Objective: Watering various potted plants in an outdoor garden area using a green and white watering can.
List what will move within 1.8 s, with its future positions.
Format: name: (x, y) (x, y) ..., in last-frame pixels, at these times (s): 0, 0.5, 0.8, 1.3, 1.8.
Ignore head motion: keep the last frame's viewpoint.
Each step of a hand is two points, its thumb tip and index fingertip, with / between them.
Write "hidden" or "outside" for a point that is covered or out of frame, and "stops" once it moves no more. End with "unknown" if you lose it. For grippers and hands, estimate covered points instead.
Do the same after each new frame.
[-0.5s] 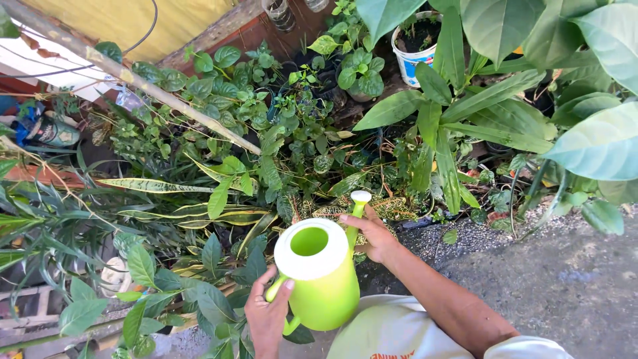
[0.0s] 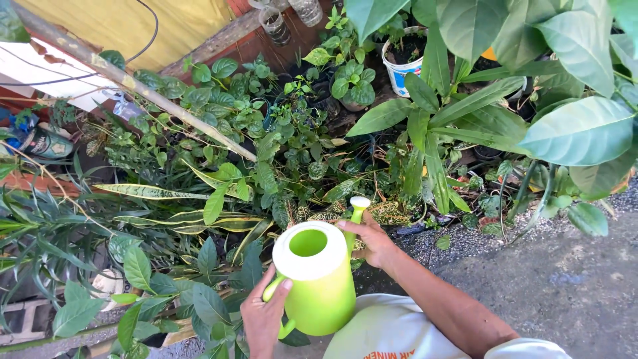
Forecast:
green and white watering can: (316, 276) (327, 267) (326, 266) (319, 271) (320, 270)
left hand: (288, 282)/(273, 263) (312, 265)/(294, 243) (310, 265)/(293, 243) (296, 277)/(280, 254) (300, 274)/(282, 251)
right hand: (342, 224)/(352, 210) (352, 214)/(360, 209) (352, 213)/(356, 209) (346, 221)/(357, 205) (347, 219)/(355, 208)

